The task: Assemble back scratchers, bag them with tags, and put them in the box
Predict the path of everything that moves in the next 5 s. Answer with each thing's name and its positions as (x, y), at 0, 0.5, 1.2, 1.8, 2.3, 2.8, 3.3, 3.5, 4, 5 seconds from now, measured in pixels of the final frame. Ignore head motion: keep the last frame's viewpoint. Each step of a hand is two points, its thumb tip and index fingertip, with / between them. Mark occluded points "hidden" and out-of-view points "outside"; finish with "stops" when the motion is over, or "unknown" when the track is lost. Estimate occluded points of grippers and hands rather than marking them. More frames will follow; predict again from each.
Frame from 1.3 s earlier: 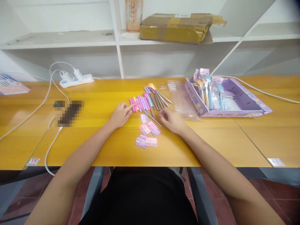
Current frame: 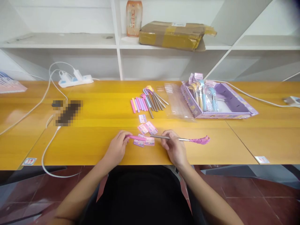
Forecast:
pink handle grip: (136, 137) (141, 138) (142, 141) (143, 142) (146, 147) (143, 143) (143, 145) (142, 145) (141, 146) (133, 142)
telescopic metal rod with pink claw: (180, 139) (179, 140) (178, 141) (179, 142) (180, 147) (173, 142) (172, 142) (170, 143) (164, 144) (157, 140)
left hand: (128, 137)/(132, 137) (131, 140)/(137, 136) (131, 142)/(137, 139) (130, 144)/(138, 141) (134, 149)/(142, 145) (134, 145)/(138, 143) (135, 148)/(139, 147) (134, 148)/(138, 147) (134, 148)/(139, 148) (124, 144)/(127, 144)
right hand: (169, 131)/(163, 136) (168, 135)/(162, 140) (171, 135)/(164, 141) (170, 136)/(160, 142) (165, 139)/(150, 136) (177, 134)/(157, 134) (184, 132)/(163, 134) (180, 133)/(160, 138) (173, 137)/(154, 145) (164, 140)/(171, 124)

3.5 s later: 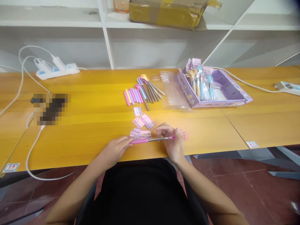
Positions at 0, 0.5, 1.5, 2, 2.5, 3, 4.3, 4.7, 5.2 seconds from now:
pink handle grip: (138, 141) (138, 142) (127, 140) (126, 143) (119, 140) (85, 136) (131, 146) (131, 146) (93, 134)
telescopic metal rod with pink claw: (167, 138) (162, 140) (154, 136) (150, 140) (151, 136) (161, 132) (145, 145) (145, 145) (150, 130)
left hand: (130, 144)/(134, 143) (130, 144)/(135, 143) (118, 142)/(121, 141) (127, 148)/(126, 144) (118, 140)/(119, 139) (84, 139)/(85, 136) (129, 149)/(132, 147) (129, 148)/(131, 147) (89, 137)/(95, 132)
right hand: (178, 126)/(156, 133) (171, 131)/(150, 141) (161, 135)/(169, 117) (160, 140)/(155, 138) (170, 136)/(168, 135) (216, 126)/(221, 130) (155, 146)/(147, 143) (154, 145)/(148, 143) (193, 127)/(191, 128)

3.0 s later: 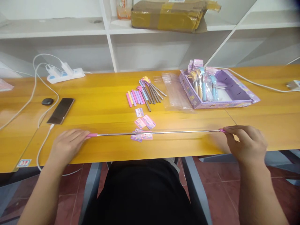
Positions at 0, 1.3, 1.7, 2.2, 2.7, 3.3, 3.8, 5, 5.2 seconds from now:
pink handle grip: (90, 136) (132, 146) (132, 146) (96, 134) (90, 133) (90, 133) (132, 142) (129, 147) (90, 137)
telescopic metal rod with pink claw: (162, 133) (146, 146) (146, 146) (151, 131) (156, 130) (156, 128) (146, 141) (146, 146) (149, 134)
left hand: (88, 138)/(90, 136) (130, 149)/(134, 147) (131, 148)/(133, 147) (93, 137)/(98, 132) (91, 136)/(92, 132) (89, 135)/(93, 132) (132, 147)/(136, 143) (128, 146)/(124, 149) (93, 139)/(93, 139)
right hand: (220, 128)/(225, 131) (156, 147)/(148, 143) (155, 146)/(149, 144) (194, 128)/(192, 129) (210, 128)/(212, 129) (211, 124)/(212, 125) (154, 141)/(150, 143) (160, 144)/(154, 145) (192, 133)/(192, 134)

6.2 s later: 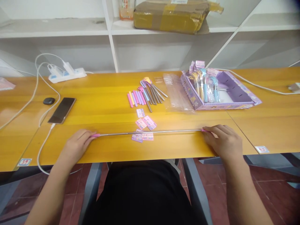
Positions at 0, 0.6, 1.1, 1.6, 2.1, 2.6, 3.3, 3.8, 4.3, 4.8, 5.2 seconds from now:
pink handle grip: (94, 136) (131, 141) (131, 140) (128, 138) (127, 139) (140, 138) (164, 136) hidden hidden hidden hidden
telescopic metal rod with pink claw: (155, 132) (145, 139) (149, 138) (146, 133) (139, 119) (135, 121) (173, 109) (140, 139) (137, 140) stops
clear plastic bag: hidden hidden hidden (175, 92) (162, 110) (125, 134) (119, 130) (110, 127) (110, 128) (111, 129) (109, 128)
left hand: (98, 138)/(99, 136) (133, 143)/(134, 141) (133, 142)/(133, 141) (130, 138)/(131, 139) (131, 142)/(135, 141) unknown
right hand: (202, 130)/(202, 130) (154, 138)/(154, 143) (161, 130)/(160, 122) (184, 101)/(184, 100) (159, 129)/(152, 117) (141, 132)/(139, 131) (162, 127)/(158, 135) (151, 142)/(149, 141) (148, 144)/(145, 141) stops

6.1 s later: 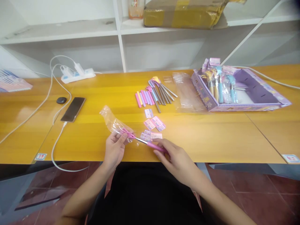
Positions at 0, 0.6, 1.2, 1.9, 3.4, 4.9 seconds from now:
pink handle grip: (157, 148) (148, 153) (137, 141) (141, 145) (133, 171) (130, 172)
telescopic metal rod with pink claw: (134, 137) (124, 132) (126, 124) (130, 123) (134, 152) (132, 153)
clear plastic bag: (120, 128) (122, 130) (131, 132) (132, 128) (135, 153) (133, 153)
pink paper tag: (157, 136) (157, 136) (157, 136) (157, 136) (157, 136) (135, 122)
left hand: (127, 133)/(126, 131) (140, 144)/(141, 144) (144, 145)/(146, 147) (145, 153)/(147, 153) (133, 131)/(136, 139) (135, 131)/(138, 127)
right hand: (156, 150)/(152, 143) (151, 167)/(156, 160) (147, 174)/(146, 149) (147, 153)/(150, 153) (159, 141)/(160, 139) (139, 121)/(143, 115)

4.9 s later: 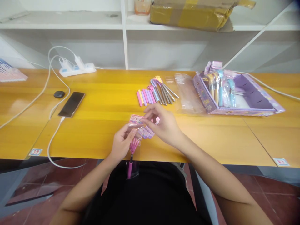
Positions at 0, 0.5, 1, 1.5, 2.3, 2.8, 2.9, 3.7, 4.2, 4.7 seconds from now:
pink handle grip: (130, 170) (130, 170) (131, 169) (132, 169) (130, 169) (131, 170) (132, 169) (152, 149) (247, 83) hidden
telescopic metal rod with pink claw: (133, 151) (133, 151) (136, 151) (137, 151) (134, 150) (138, 151) (138, 149) (138, 132) (247, 62) (241, 68)
clear plastic bag: (133, 152) (134, 151) (136, 150) (137, 150) (134, 151) (137, 151) (137, 149) (141, 140) (248, 66) (241, 72)
pink paper tag: (137, 121) (138, 127) (139, 125) (139, 128) (137, 128) (142, 128) (140, 126) (122, 116) (248, 39) (241, 51)
left hand: (137, 129)/(139, 126) (137, 129)/(139, 128) (140, 135)/(137, 120) (141, 135)/(138, 124) (132, 129)/(130, 121) (141, 138)/(141, 131) (139, 135)/(138, 130) (126, 124)/(125, 121) (130, 127)/(134, 126) (132, 128)/(135, 128)
right hand: (141, 119)/(145, 113) (141, 121)/(143, 115) (141, 117)/(143, 112) (140, 116)/(141, 111) (138, 131)/(138, 130) (145, 127)/(146, 126) (153, 123)/(152, 123) (153, 154)/(150, 149) (239, 87)/(243, 84) (204, 84)/(202, 86)

